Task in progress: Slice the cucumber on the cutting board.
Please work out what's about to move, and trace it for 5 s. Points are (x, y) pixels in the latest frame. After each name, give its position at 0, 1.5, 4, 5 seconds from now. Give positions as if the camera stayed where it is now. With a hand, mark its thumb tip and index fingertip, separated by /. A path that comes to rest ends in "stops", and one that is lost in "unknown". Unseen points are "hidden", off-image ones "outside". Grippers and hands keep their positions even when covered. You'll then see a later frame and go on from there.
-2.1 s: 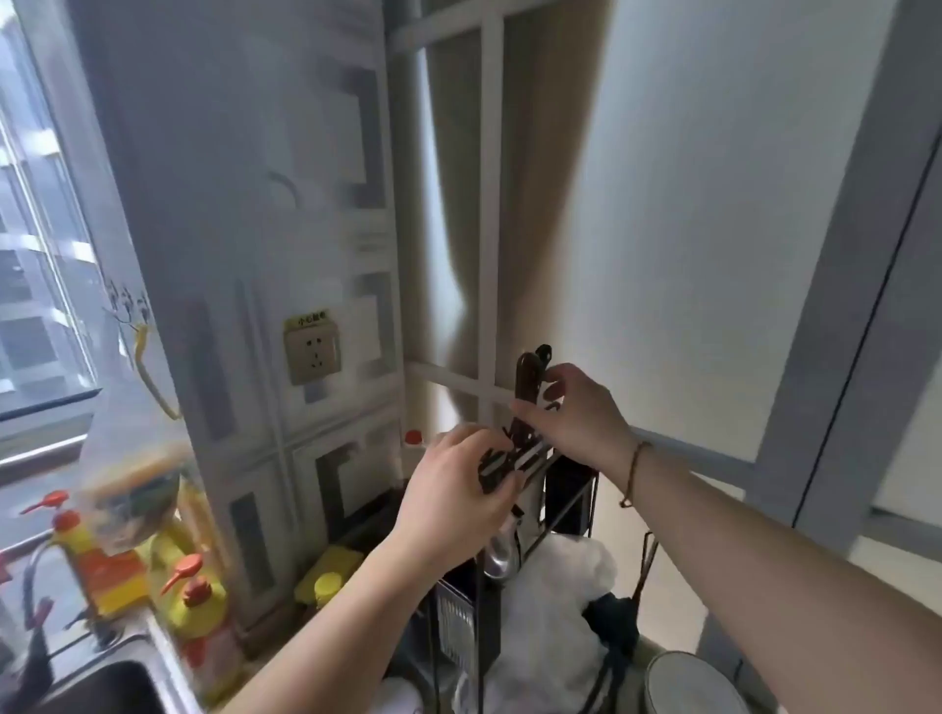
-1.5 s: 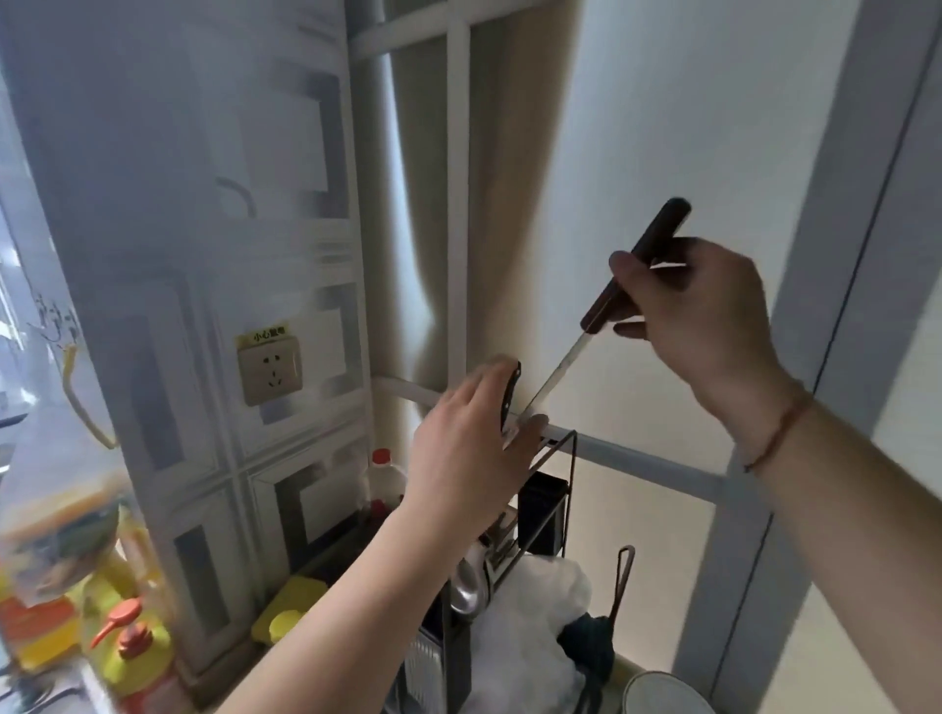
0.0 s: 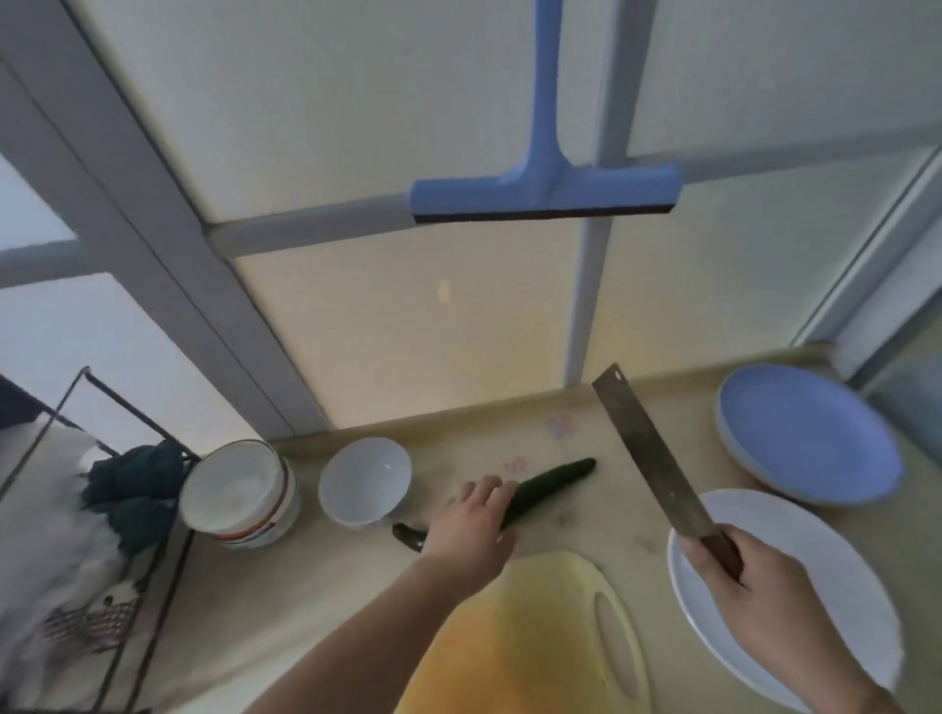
kitchen knife with brown handle: (658, 468) (598, 592) (576, 624) (581, 638)
long green cucumber: (497, 506) (410, 692) (439, 687) (438, 688)
left hand: (519, 520)/(519, 472) outside/(449, 667) (518, 663)/(556, 603) (512, 668)/(556, 606)
right hand: (677, 549)/(701, 584) (629, 679)/outside (605, 712)/(591, 709) outside

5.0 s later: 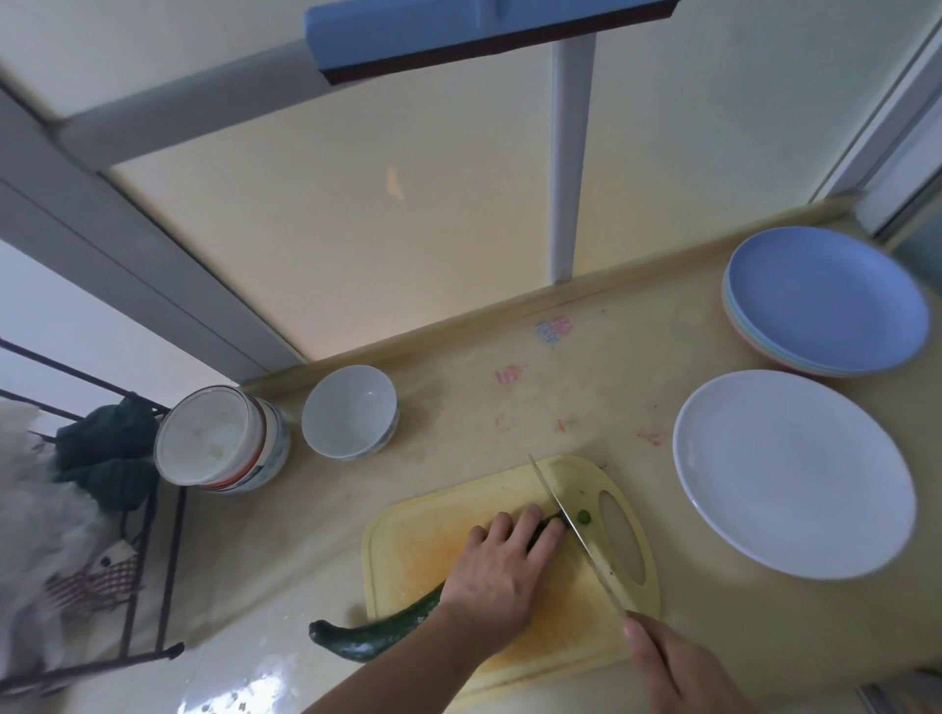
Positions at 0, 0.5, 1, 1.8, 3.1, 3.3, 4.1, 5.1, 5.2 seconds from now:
kitchen knife with brown handle: (583, 542) (584, 517) (573, 532) (568, 522) (564, 530) (567, 537) (564, 522) stops
left hand: (518, 569)/(558, 508) (532, 557)/(553, 508) (527, 555)/(552, 509) (528, 571)/(552, 527) (526, 574)/(549, 529) (534, 571)/(551, 529) (536, 566)/(549, 527) (539, 557)/(549, 529) (538, 555)/(549, 530)
right hand: (613, 611)/(614, 638) (619, 576)/(597, 584) (617, 593)/(593, 600) (606, 594)/(593, 611) (608, 597)/(588, 615) (639, 623)/(605, 625) (604, 590)/(592, 618) (606, 581)/(589, 603) (605, 587)/(591, 616)

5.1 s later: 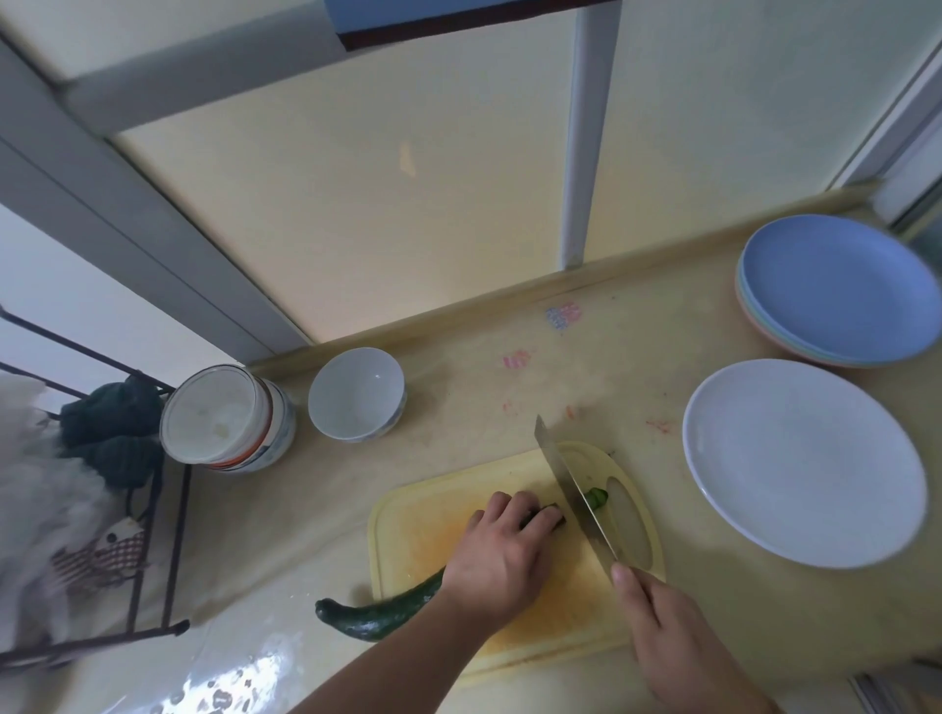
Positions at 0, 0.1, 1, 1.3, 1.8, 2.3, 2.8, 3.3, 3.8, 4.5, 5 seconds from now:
kitchen knife with brown handle: (578, 501) (573, 505) (566, 499) (562, 503) (565, 518) (569, 503) (563, 518) (548, 498) (551, 502) (562, 526) (553, 505)
right hand: (616, 565)/(598, 587) (615, 571)/(600, 600) (609, 559)/(592, 592) (604, 575)/(590, 605) (604, 580)/(595, 606) (608, 561)/(594, 592) (609, 590)/(591, 603) (597, 556)/(577, 589) (596, 568)/(590, 605) (603, 593)/(598, 620) (597, 562)/(600, 598)

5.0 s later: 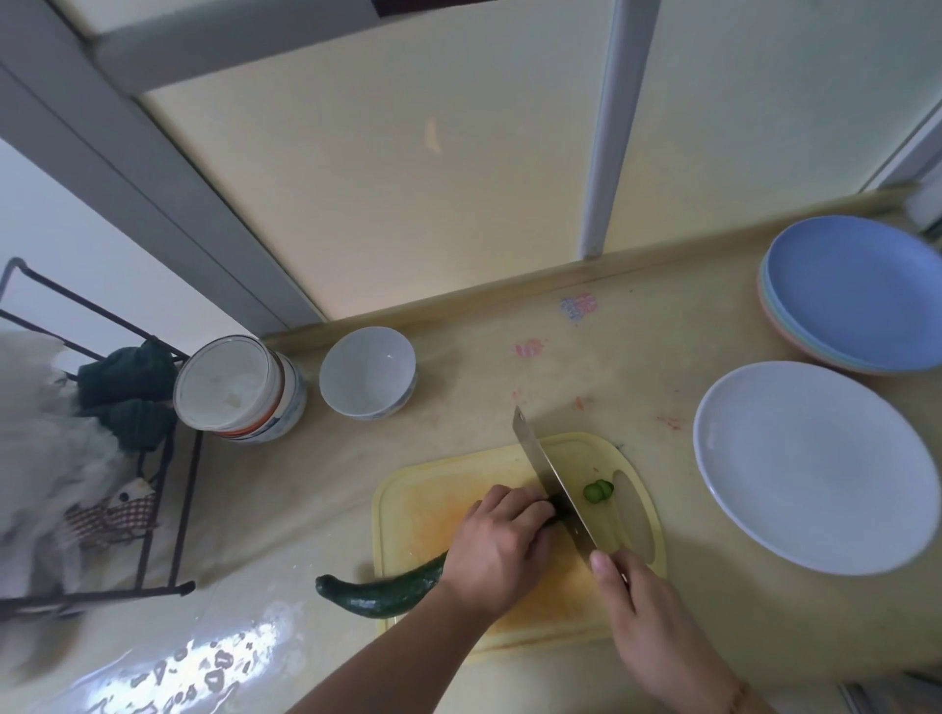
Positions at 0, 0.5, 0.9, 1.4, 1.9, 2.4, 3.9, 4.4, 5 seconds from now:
kitchen knife with brown handle: (558, 493) (560, 498) (559, 506) (552, 497) (537, 508) (528, 520) (583, 490) (638, 573) (578, 513)
long green cucumber: (442, 573) (441, 573) (440, 572) (440, 574) (446, 587) (446, 587) (434, 582) (420, 609) (428, 619)
bunch of cucumber slices: (599, 490) (599, 490) (599, 490) (599, 490) (574, 507) (589, 501) (545, 486) stops
left hand: (546, 526)/(553, 512) (542, 524)/(553, 515) (543, 523)/(555, 513) (545, 532)/(555, 513) (563, 572)/(542, 571) (591, 512)/(552, 513) (517, 537)/(528, 488) (508, 627)/(524, 573) (511, 634)/(528, 581)
right hand: (600, 552)/(600, 587) (599, 570)/(615, 609) (596, 579)/(611, 617) (592, 561)/(609, 597) (598, 565)/(599, 522) (586, 569)/(599, 519) (580, 555)/(581, 588) (731, 602)/(774, 626) (670, 536)/(689, 547)

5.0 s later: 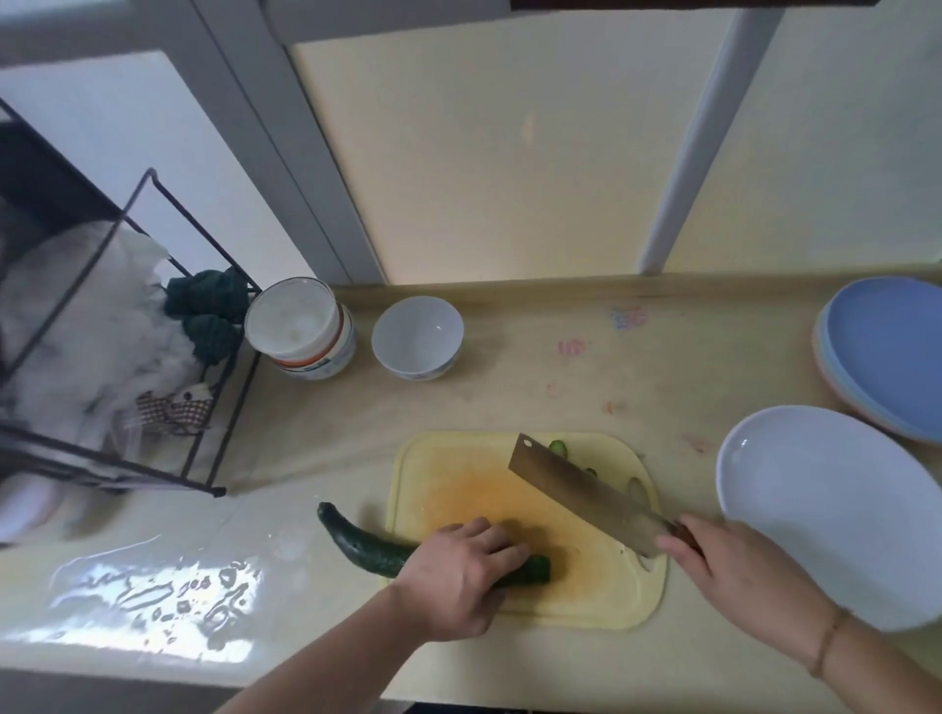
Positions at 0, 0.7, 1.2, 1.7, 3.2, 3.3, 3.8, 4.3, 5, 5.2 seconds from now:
kitchen knife with brown handle: (589, 502) (581, 495) (549, 513) (532, 522) (538, 498) (535, 497) (537, 500) (543, 494) (535, 484) (534, 488)
left hand: (501, 600)/(526, 558) (515, 531)/(522, 485) (513, 554)/(527, 516) (521, 537)/(532, 527) (523, 521)/(528, 508) stops
right hand: (675, 537)/(691, 558) (616, 542)/(666, 579) (589, 559)/(609, 622) (573, 572)/(603, 630) (576, 559)/(598, 632) (577, 560)/(596, 634) (575, 553)/(603, 637) (584, 541)/(601, 614) (573, 533)/(602, 605) (571, 544)/(606, 614)

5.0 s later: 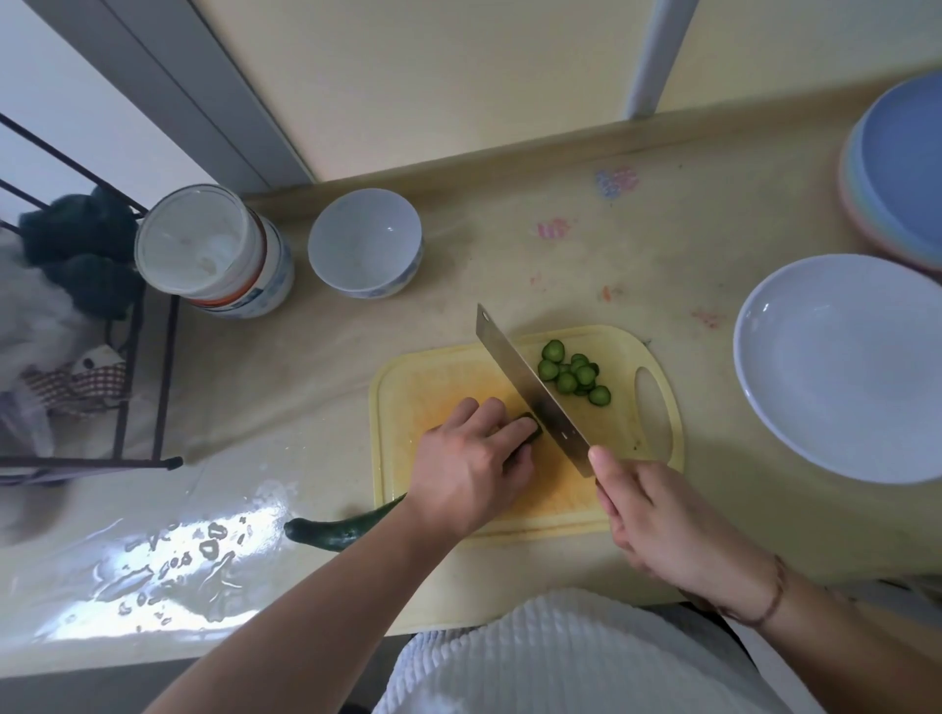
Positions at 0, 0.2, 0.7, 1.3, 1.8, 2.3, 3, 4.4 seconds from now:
right hand: (590, 446)/(628, 513) (591, 460)/(634, 522) (583, 455)/(619, 523) (601, 435)/(623, 507) (586, 459)/(621, 530) (576, 452)/(610, 520) (579, 442)/(612, 507) (578, 459)/(615, 522)

